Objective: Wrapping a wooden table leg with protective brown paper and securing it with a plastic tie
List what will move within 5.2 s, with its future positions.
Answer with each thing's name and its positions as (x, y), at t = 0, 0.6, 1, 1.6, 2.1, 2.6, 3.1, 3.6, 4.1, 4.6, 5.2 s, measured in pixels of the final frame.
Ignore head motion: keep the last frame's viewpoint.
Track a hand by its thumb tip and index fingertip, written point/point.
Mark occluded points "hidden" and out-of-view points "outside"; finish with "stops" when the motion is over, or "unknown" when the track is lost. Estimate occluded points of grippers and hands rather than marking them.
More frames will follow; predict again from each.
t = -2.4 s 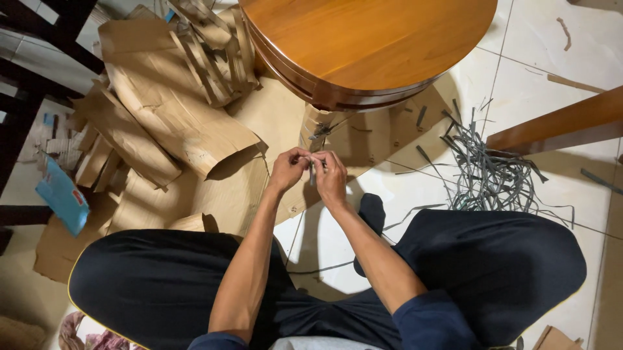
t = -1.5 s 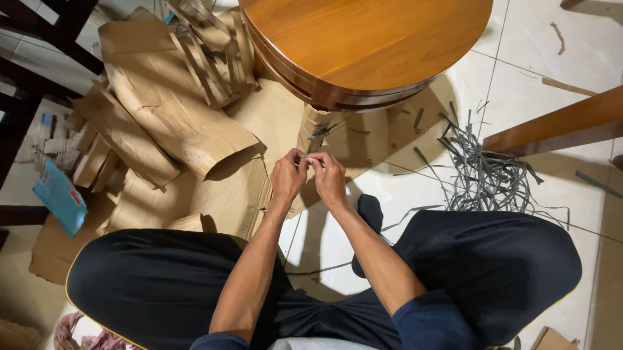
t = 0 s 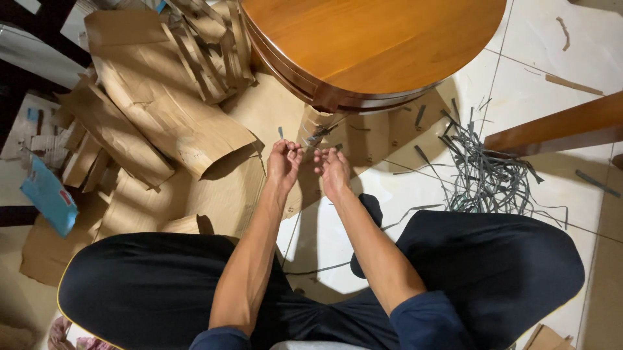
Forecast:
grey plastic tie strip: (304, 145) (312, 144) (312, 146) (307, 157) (308, 153) (306, 150) (305, 148) (306, 150) (305, 143) (306, 143) (311, 148)
left hand: (282, 141)/(285, 142) (299, 140)/(297, 142) (305, 152)/(301, 154) (308, 153)/(309, 151) (306, 151)/(305, 148) (307, 153)/(304, 148) (307, 153)/(305, 149) (304, 152)/(302, 150) (301, 151)/(302, 145) (304, 152)/(302, 151) (295, 146)/(298, 147)
right hand: (335, 148)/(326, 150) (338, 152)/(338, 155) (316, 154)/(321, 158) (307, 159)/(303, 159) (313, 156)/(309, 152) (308, 155)/(307, 152) (306, 152)/(310, 149) (303, 162)/(304, 149) (304, 149)/(304, 147) (309, 146)/(310, 147) (326, 147)/(325, 148)

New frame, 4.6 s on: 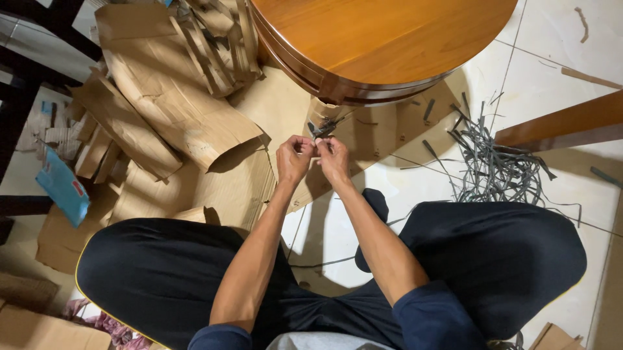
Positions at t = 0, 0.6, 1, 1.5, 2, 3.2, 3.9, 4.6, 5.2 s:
grey plastic tie strip: hidden hidden hidden hidden (447, 211) (339, 175) (309, 146) (305, 138) (288, 143)
left hand: (313, 145)/(311, 145) (304, 140)/(306, 141) (304, 142)/(298, 136) (312, 164)/(308, 162) (334, 173)/(332, 169) (322, 153)/(318, 149) (315, 150)/(310, 128) (305, 127)/(305, 124) (285, 140)/(296, 139)
right hand: (318, 139)/(318, 141) (335, 141)/(334, 142) (343, 165)/(344, 165) (398, 183)/(403, 176) (428, 198)/(432, 199) (344, 167)/(344, 163) (330, 163)/(337, 164) (315, 149)/(328, 146) (327, 151)/(322, 156)

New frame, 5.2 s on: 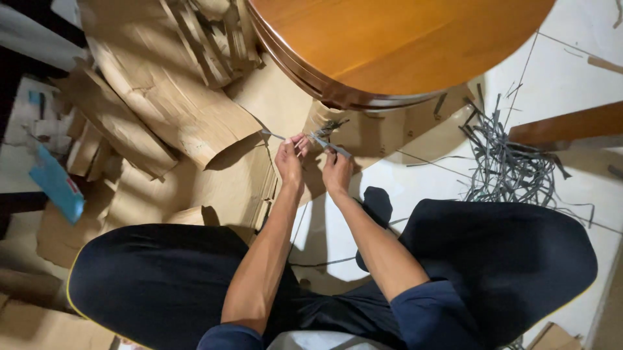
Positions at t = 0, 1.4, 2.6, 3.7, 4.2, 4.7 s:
grey plastic tie strip: (290, 142) (310, 163) (316, 150) (314, 150) (313, 150) (310, 154)
left hand: (287, 139)/(299, 138) (307, 165)/(309, 165) (314, 150)/(319, 148) (312, 149)/(309, 148) (315, 151)/(313, 150) (304, 149)/(305, 153)
right hand: (330, 150)/(326, 155) (316, 158)/(315, 166) (322, 149)/(317, 157) (319, 155)/(316, 159) (316, 160)/(315, 159) (323, 154)/(322, 152)

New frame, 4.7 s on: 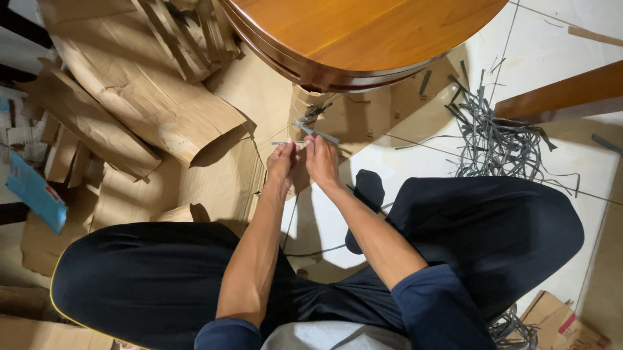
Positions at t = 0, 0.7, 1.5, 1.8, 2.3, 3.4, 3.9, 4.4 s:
left hand: (290, 140)/(291, 143) (277, 136)/(281, 139) (294, 144)/(296, 146) (299, 143)/(300, 143) stops
right hand: (308, 143)/(307, 141) (316, 143)/(327, 136) (316, 145)/(320, 144) (311, 143)/(312, 146) (311, 143)/(311, 144) (300, 146)/(299, 149) (305, 140)/(307, 142) (306, 139)/(305, 137)

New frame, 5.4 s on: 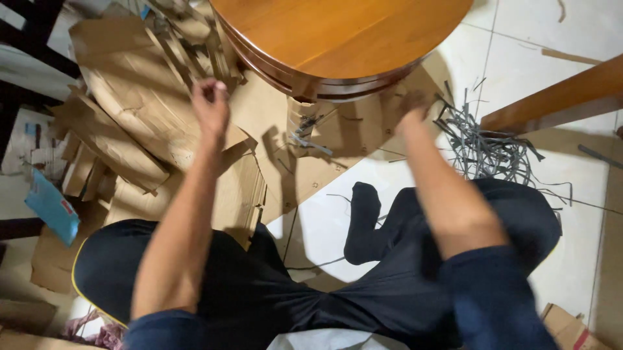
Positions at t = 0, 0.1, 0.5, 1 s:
round wooden table: (341, 21) (341, 21) outside outside
left hand: (222, 86)/(216, 81) (200, 51)/(190, 44) outside outside
right hand: (415, 98)/(411, 88) (469, 54)/(457, 48) (468, 21)/(452, 21) (449, 32)/(441, 41)

